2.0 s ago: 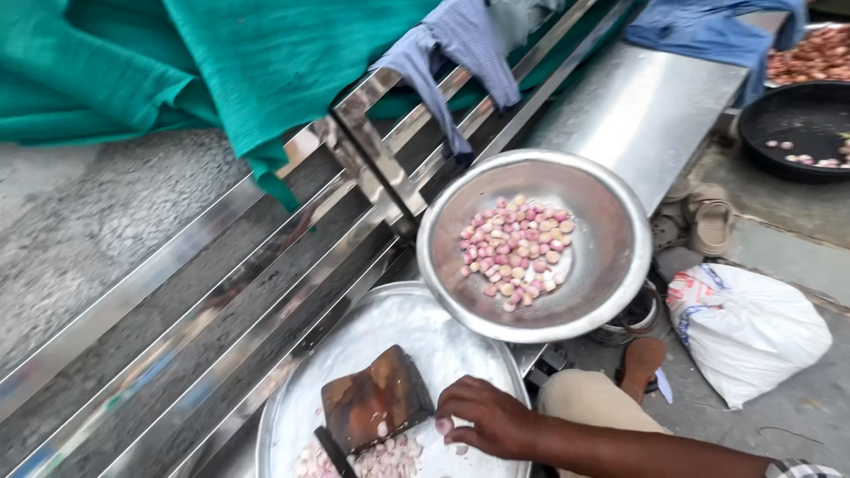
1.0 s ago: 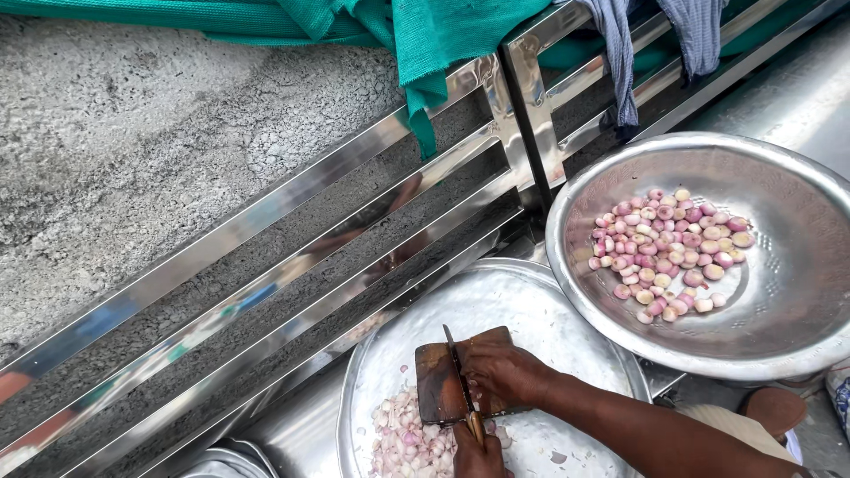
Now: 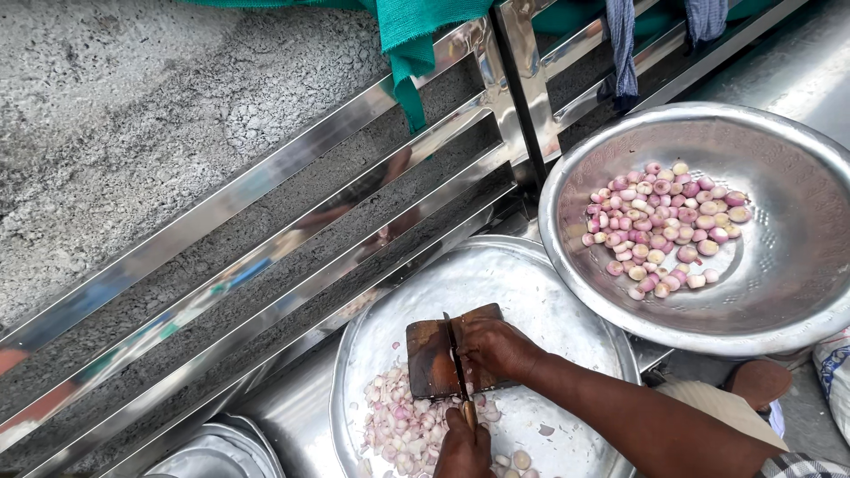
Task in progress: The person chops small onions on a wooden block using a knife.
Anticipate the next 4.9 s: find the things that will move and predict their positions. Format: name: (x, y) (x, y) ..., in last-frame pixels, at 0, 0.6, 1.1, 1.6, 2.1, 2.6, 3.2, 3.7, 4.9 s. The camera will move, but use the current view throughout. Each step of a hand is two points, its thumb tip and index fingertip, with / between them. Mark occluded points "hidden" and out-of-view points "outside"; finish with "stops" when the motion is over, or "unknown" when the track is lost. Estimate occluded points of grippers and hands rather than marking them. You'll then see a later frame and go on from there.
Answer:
small peeled pink onion: (458, 352) (454, 349) (456, 349) (462, 346) (455, 351) (457, 342) (452, 339) (448, 338) (461, 341)
right hand: (467, 356)/(460, 354) (460, 348)/(455, 349) (467, 348)/(459, 351) (466, 339)/(453, 342) (462, 347)/(458, 351) (466, 347)/(463, 352) (464, 350)/(458, 349) (459, 350)/(446, 350) (467, 331)/(455, 328)

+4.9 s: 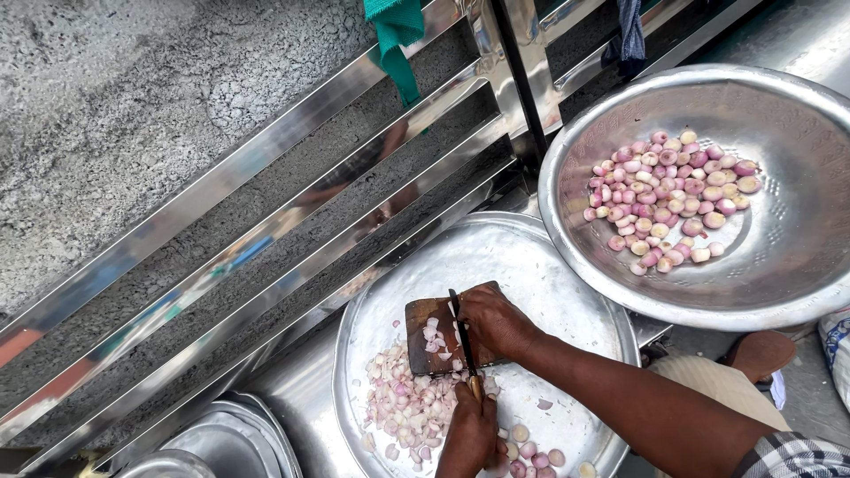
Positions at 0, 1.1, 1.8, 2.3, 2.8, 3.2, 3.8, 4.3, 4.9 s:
knife with dark blade and wooden handle: (467, 355) (441, 411) (423, 465) (424, 457) (417, 460) (455, 439) (480, 359) (464, 364) (458, 347)
small peeled pink onion: hidden hidden hidden hidden outside (485, 413) (479, 321) (466, 333) (460, 333)
left hand: (490, 395)/(480, 391) (467, 449)/(449, 445) outside (456, 470)/(448, 458) outside outside/(468, 467) (504, 398)/(497, 395) (491, 402)/(485, 403) (481, 390)/(468, 385)
right hand: (468, 317)/(456, 314) (477, 310)/(469, 286) (528, 452)/(514, 441) outside/(509, 472) outside/(493, 476) (482, 351)/(479, 340) (482, 329)/(481, 318) (468, 334)/(471, 324) (464, 330)/(460, 331)

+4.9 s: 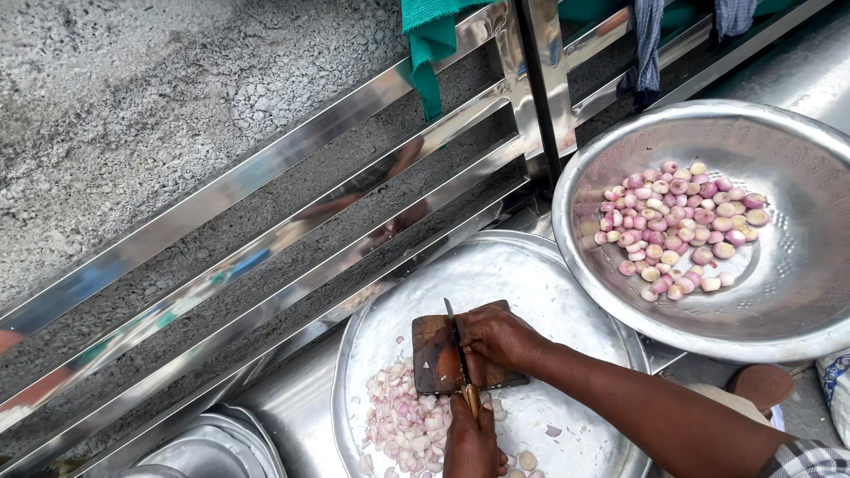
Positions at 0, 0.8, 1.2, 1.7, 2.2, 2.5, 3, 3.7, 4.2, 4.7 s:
knife with dark blade and wooden handle: (462, 362) (470, 368) (469, 368) (472, 369) (456, 370) (462, 371) (473, 371) (475, 366) (483, 379) (420, 418)
left hand: (485, 408)/(470, 402) (493, 413)/(482, 405) (496, 416)/(482, 405) (498, 413)/(489, 406) (484, 410)/(475, 405) (486, 412)/(474, 413) (497, 415)/(484, 410) (501, 409)/(496, 404) (498, 410)/(488, 408) (453, 460)/(434, 450)
right hand: (470, 346)/(466, 347) (472, 343)/(466, 346) (470, 346)/(465, 345) (471, 348)/(465, 348) (471, 350)/(462, 349) (472, 347)/(461, 350) (478, 350)/(474, 354) (480, 341)/(472, 344) (484, 346)/(465, 318) (477, 333)/(456, 306)

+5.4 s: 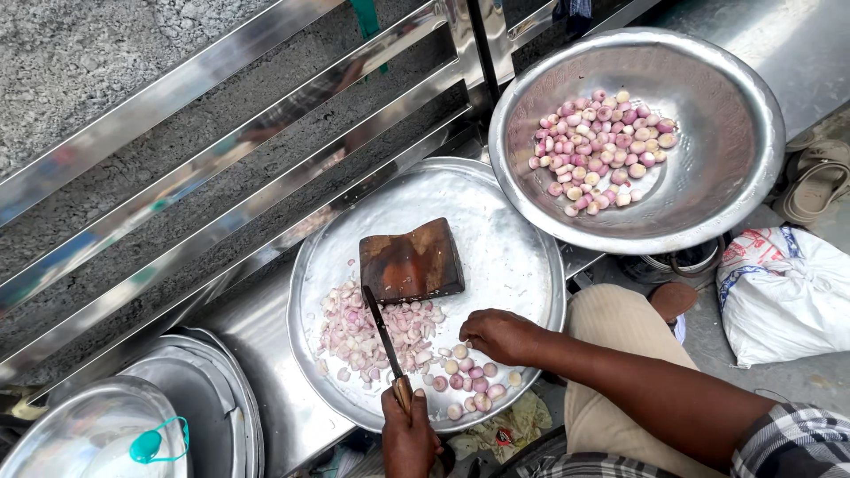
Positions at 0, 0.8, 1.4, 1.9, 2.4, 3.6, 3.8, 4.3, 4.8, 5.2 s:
knife with dark blade and wooden handle: (390, 353) (411, 354) (409, 293) (406, 290) (408, 293) (404, 292) (398, 290) (412, 293) (411, 294) (382, 348)
small peeled pink onion: (467, 343) (435, 301) (410, 270) (407, 273) (401, 270) (402, 270) (408, 273) (405, 272) (398, 268) hidden
left hand: (421, 391)/(409, 387) (407, 356)/(399, 351) (427, 321)/(425, 322) (422, 325)/(413, 329) (428, 328)/(420, 326) (425, 325)/(424, 320) (419, 326)/(409, 328) (431, 329)/(424, 329) (432, 327)/(430, 327) (415, 381)/(399, 379)
right hand: (470, 345)/(466, 339) (438, 302)/(425, 292) (411, 273)/(410, 266) (414, 275)/(410, 273) (414, 277)/(405, 275) (410, 273)/(404, 274) (413, 272)/(403, 273) (413, 274)/(408, 274) (411, 276)/(407, 274) (428, 268)/(418, 263)

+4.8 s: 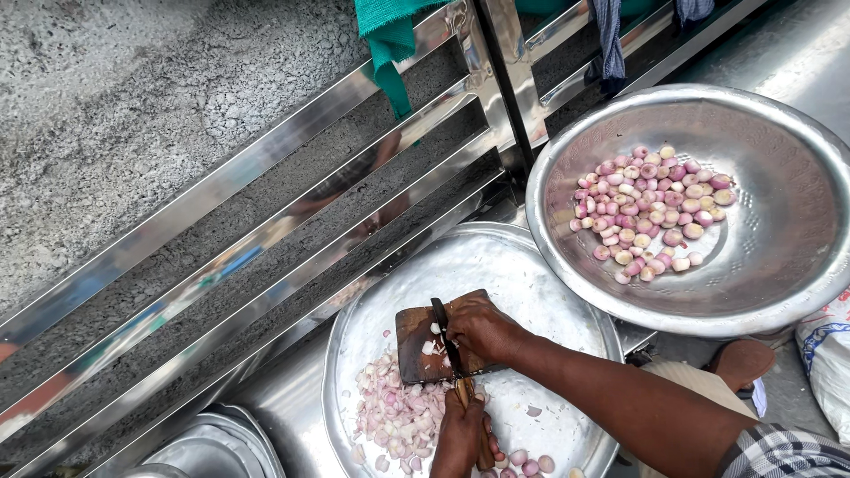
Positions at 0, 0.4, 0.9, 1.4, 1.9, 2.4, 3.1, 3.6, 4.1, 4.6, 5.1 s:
knife with dark blade and wooden handle: (454, 360) (425, 417) (428, 433) (436, 430) (443, 369) (448, 352) stops
small peeled pale onion: hidden hidden (507, 415) (479, 389) (450, 341) (452, 338) (443, 341) (438, 337) (439, 337) (444, 342) (441, 332)
left hand: (479, 398)/(476, 396) (462, 456)/(444, 453) outside/(450, 475) outside/(453, 469) (467, 406)/(462, 409) (467, 393)/(457, 398) (476, 399)/(465, 396) (470, 395)/(464, 395) (472, 394)/(469, 389) (467, 386)/(453, 381) (474, 393)/(465, 392)
right hand: (454, 342)/(449, 340) (472, 333)/(460, 327) (508, 421)/(504, 414) (491, 400)/(480, 382) (454, 343)/(450, 334) stops

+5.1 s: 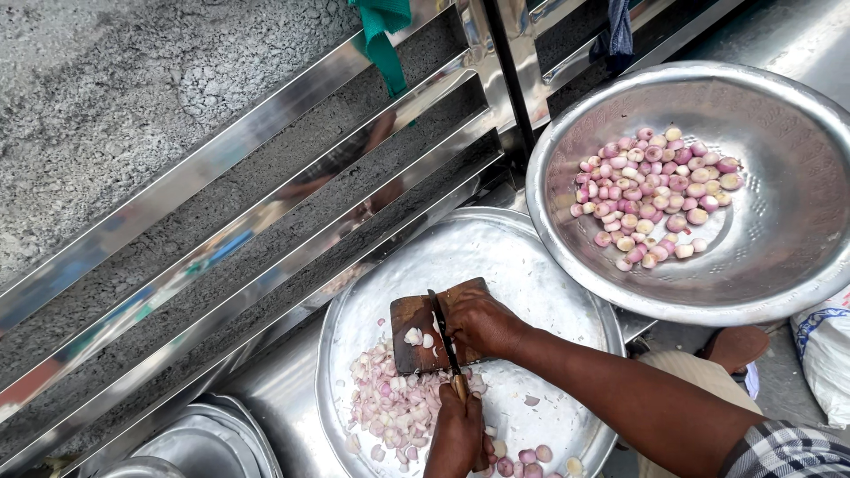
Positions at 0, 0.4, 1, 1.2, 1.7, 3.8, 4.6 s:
knife with dark blade and wooden handle: (450, 353) (438, 361) (419, 405) (448, 411) (441, 424) (469, 344) (460, 367)
small peeled pale pink onion: hidden hidden hidden hidden hidden (615, 374) (471, 331)
left hand: (475, 392)/(466, 391) (468, 397)/(462, 400) (456, 446)/(441, 447) (475, 457)/(461, 459) (473, 474)/(462, 472) (569, 392)/(551, 379) (483, 411)/(471, 401)
right hand: (453, 335)/(449, 334) (453, 336)/(447, 332) (465, 315)/(453, 303) (472, 316)/(458, 300) (551, 450)/(538, 431) (620, 395)/(610, 364) (475, 337)/(467, 326)

